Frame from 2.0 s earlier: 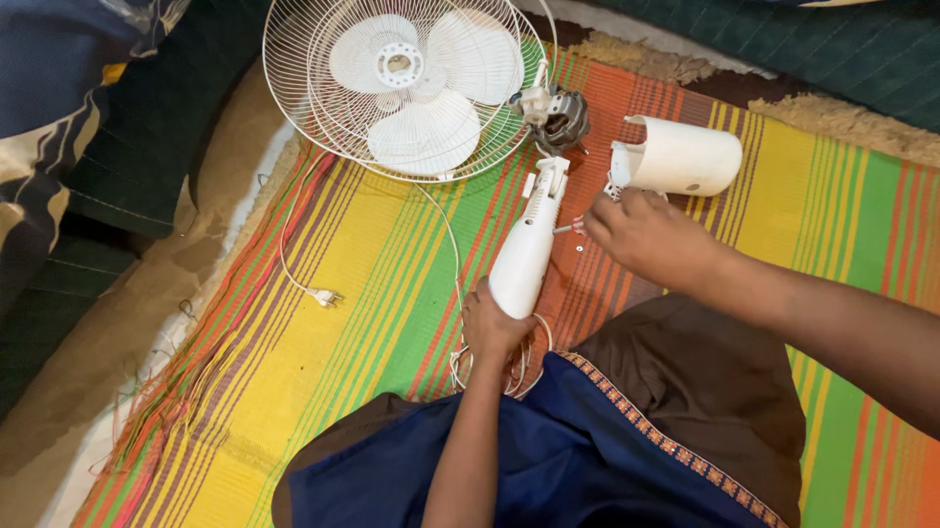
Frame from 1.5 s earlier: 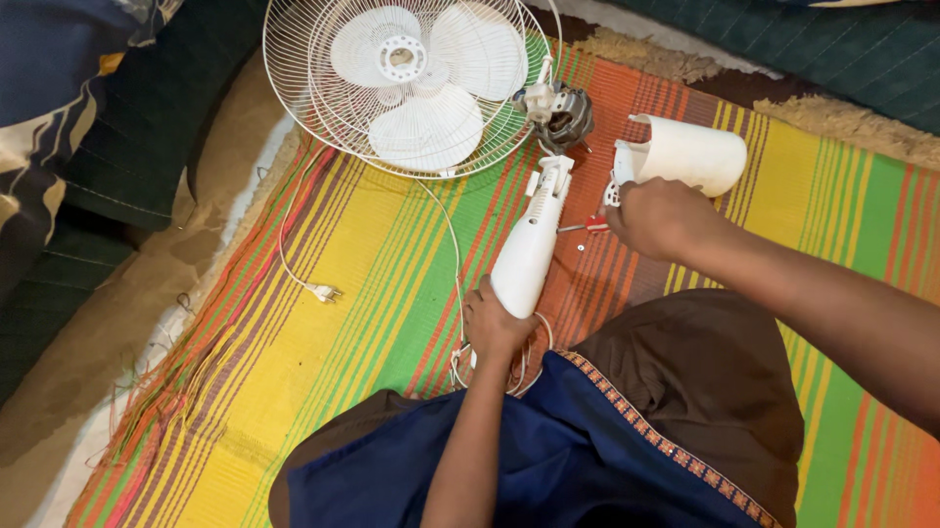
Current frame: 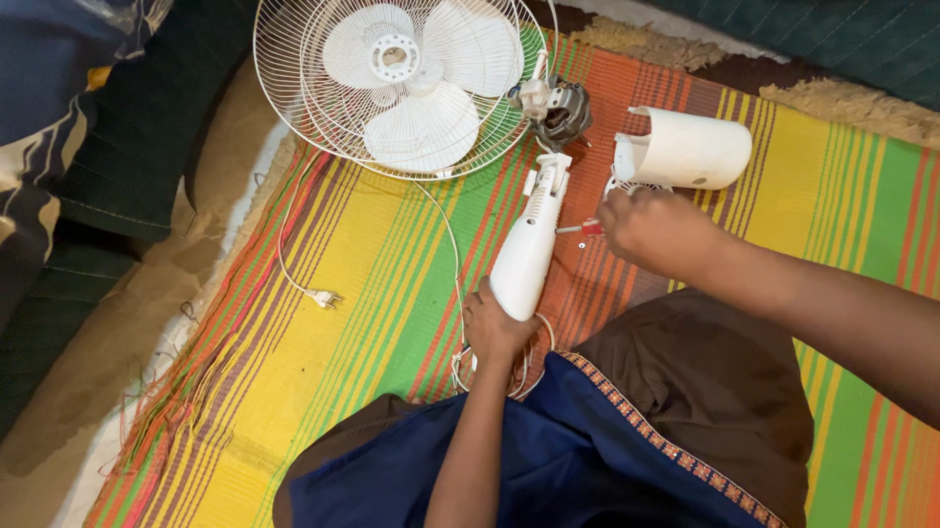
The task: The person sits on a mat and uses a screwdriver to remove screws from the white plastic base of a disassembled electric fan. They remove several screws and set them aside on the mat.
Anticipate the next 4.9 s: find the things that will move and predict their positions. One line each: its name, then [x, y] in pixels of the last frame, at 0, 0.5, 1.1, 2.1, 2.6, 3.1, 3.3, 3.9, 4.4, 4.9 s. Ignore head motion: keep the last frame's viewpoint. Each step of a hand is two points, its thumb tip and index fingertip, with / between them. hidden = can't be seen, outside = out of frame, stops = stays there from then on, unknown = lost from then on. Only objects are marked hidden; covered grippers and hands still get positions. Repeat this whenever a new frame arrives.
flag-patterned screwdriver: [589, 227] [600, 227] [569, 222] [551, 220] [564, 221] [576, 222] [565, 225] [585, 222] [586, 195] [652, 186]
right hand: [619, 226]/[624, 214] [617, 236]/[636, 220] [604, 219]/[605, 211] [574, 224]/[589, 217] [558, 228]/[563, 223] [589, 225]/[617, 227] [581, 229]/[606, 211] [595, 226]/[629, 207] [600, 209]/[607, 166] [670, 202]/[692, 163]

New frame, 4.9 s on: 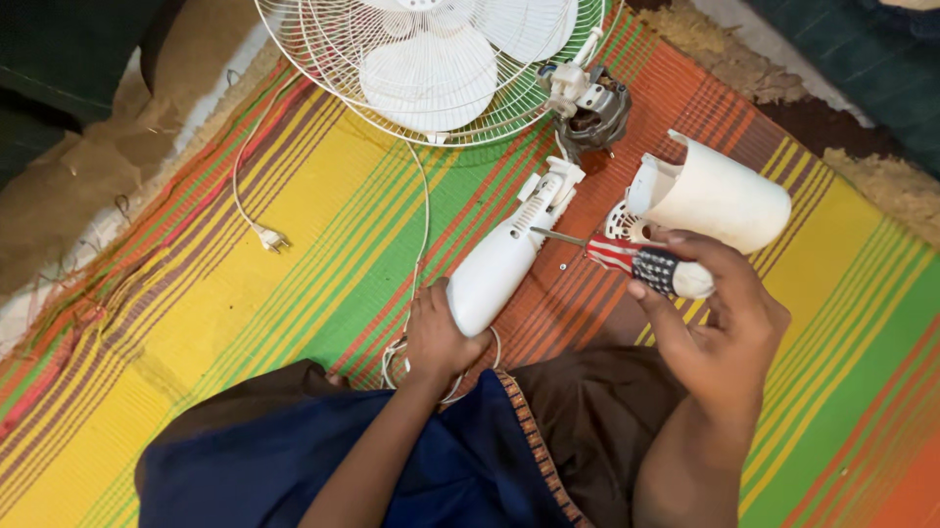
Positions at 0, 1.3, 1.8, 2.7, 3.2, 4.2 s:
flag-patterned screwdriver: [624, 257] [583, 264] [568, 268] [571, 262] [558, 262] [551, 258]
right hand: [638, 281]/[677, 247] [588, 287]/[611, 251] [574, 292]/[586, 259] [569, 266]/[604, 254] [571, 277]/[601, 235] [557, 267]/[598, 243]

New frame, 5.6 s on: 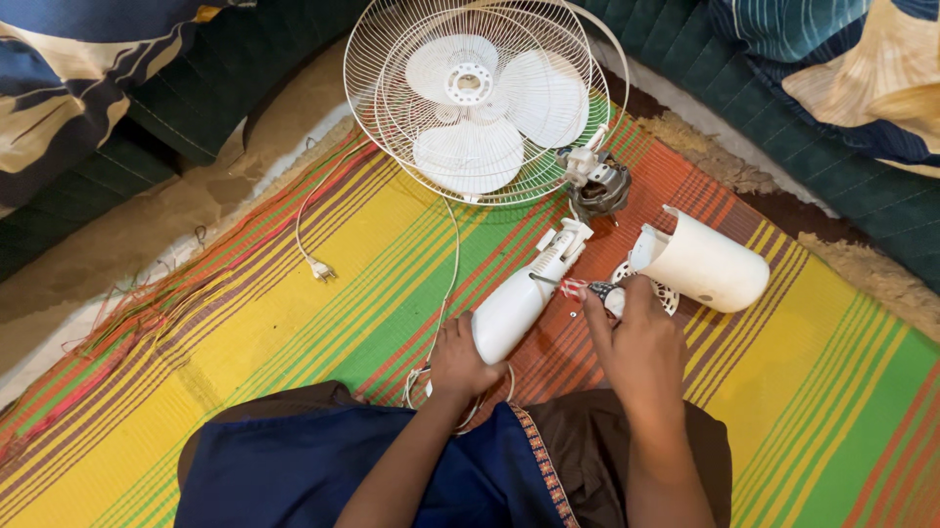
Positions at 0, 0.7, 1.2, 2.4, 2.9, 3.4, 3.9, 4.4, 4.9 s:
flag-patterned screwdriver: [579, 290] [585, 292] [606, 292] [603, 302] [600, 316] [584, 304] [562, 295] [542, 287] [558, 290]
white plastic fan base: [510, 308] [513, 330] [513, 330] [513, 330] [513, 330] [513, 330] [487, 311] [471, 310] [469, 309]
left hand: [502, 366]/[466, 313] [563, 330]/[539, 279] [603, 309]/[608, 278] [622, 325]/[610, 285] [625, 327]/[615, 299] [562, 352]/[550, 298] [479, 371]/[454, 312] stops
right hand: [585, 293]/[623, 294] [589, 288]/[633, 299] [606, 326]/[635, 283] [628, 331]/[632, 300] [621, 341]/[632, 310] [616, 331]/[620, 304] [595, 323]/[613, 298] [568, 319]/[586, 288] [575, 296]/[615, 302]

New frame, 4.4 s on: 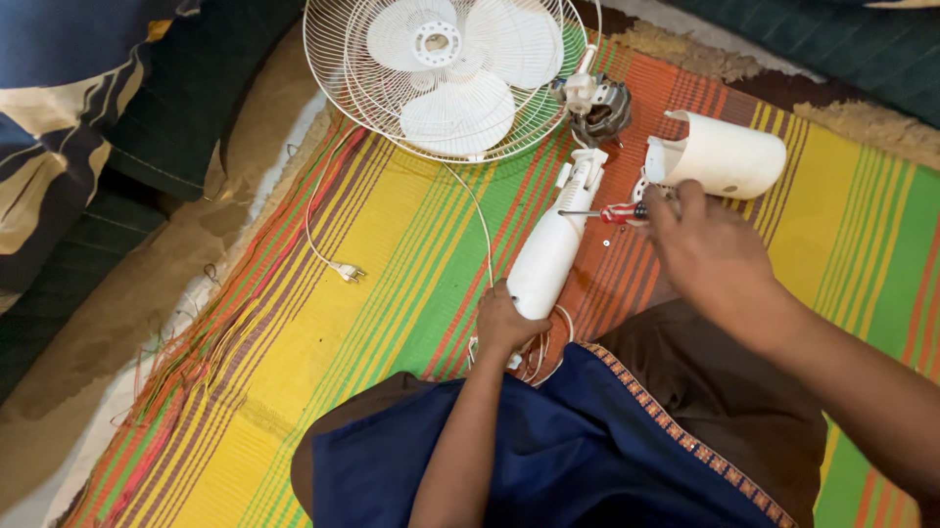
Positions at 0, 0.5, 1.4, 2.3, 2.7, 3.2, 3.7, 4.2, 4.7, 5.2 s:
flag-patterned screwdriver: [617, 213] [623, 216] [619, 214] [621, 213] [625, 218] [643, 287] [630, 280] [632, 255] [640, 248] [643, 249]
white plastic fan base: [543, 260] [543, 259] [543, 255] [542, 254] [544, 256] [539, 256] [539, 249] [538, 240] stops
metal fan motor: [595, 106] [595, 106] [595, 106] [595, 106] [595, 106] [667, 174] [665, 156] [665, 134] [667, 123] [679, 117]
left hand: [547, 325]/[503, 280] [546, 324]/[499, 280] [546, 324]/[496, 279] [544, 323]/[494, 278] [542, 321]/[493, 273] [493, 303]/[486, 251] [493, 300]/[479, 247] stops
right hand: [653, 234]/[662, 199] [646, 214]/[682, 210] [642, 208]/[661, 208] [638, 214]/[654, 206] [663, 225]/[663, 211] [654, 302]/[653, 315] [631, 306]/[642, 272] [641, 271]/[649, 248] [652, 268]/[657, 248] [655, 267]/[664, 247]

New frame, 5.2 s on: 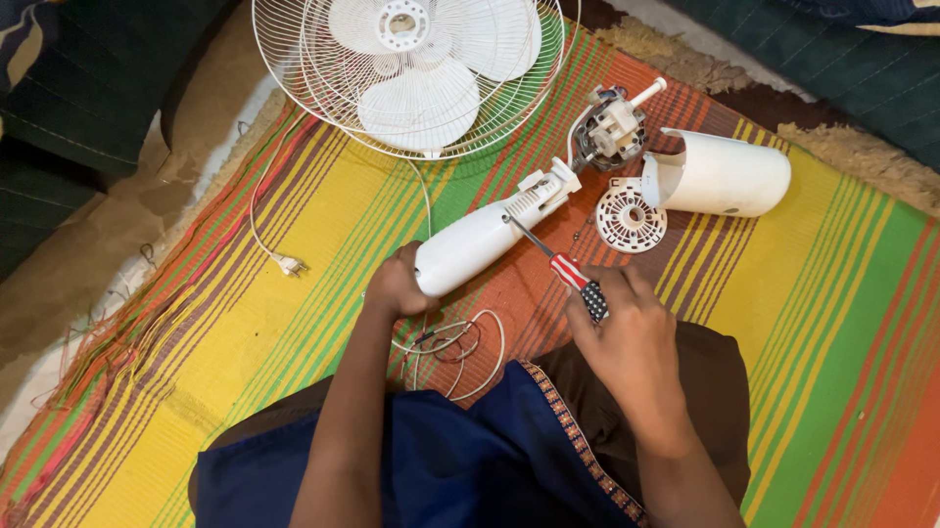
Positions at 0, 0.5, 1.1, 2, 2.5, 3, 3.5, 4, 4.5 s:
flag-patterned screwdriver: [566, 271] [560, 275] [550, 268] [544, 262] [550, 286] [548, 287] [544, 288] [538, 262] [530, 243]
metal fan motor: [609, 131] [609, 131] [609, 131] [612, 134] [610, 151] [607, 154] [608, 158] [607, 137] [605, 125]
left hand: [434, 305]/[420, 244] [435, 305]/[421, 243] [435, 304]/[422, 243] [435, 304]/[418, 243] [437, 301]/[419, 240] [437, 303]/[415, 243] [440, 301]/[413, 242] [432, 305]/[412, 244] [482, 271]/[450, 217]
right hand: [575, 292]/[587, 271] [567, 297]/[580, 275] [552, 286]/[569, 267] [560, 269]/[568, 270] [573, 293]/[579, 283] [573, 302]/[577, 301] [556, 323]/[566, 301] [545, 274]/[564, 270] [536, 260]/[557, 251]

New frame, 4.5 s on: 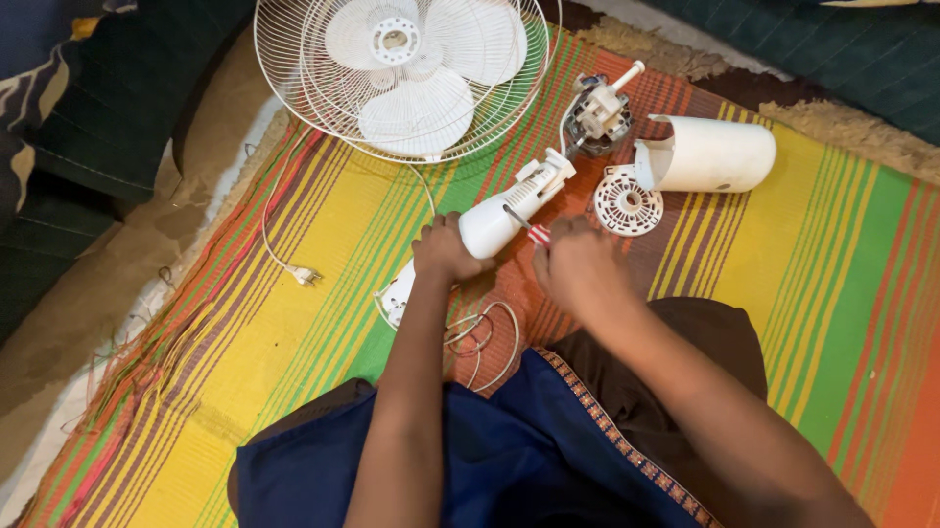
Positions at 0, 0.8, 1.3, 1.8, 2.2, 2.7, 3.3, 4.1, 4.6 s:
flag-patterned screwdriver: [536, 233] [540, 234] [541, 230] [543, 236] [550, 234] stops
right hand: [543, 248]/[562, 239] [549, 252]/[573, 222] [554, 246]/[587, 239] [555, 265]/[595, 270] [577, 290]/[598, 228] [564, 270]/[586, 257] [580, 287]/[564, 259] [576, 281]/[575, 253] [583, 307]/[574, 264]

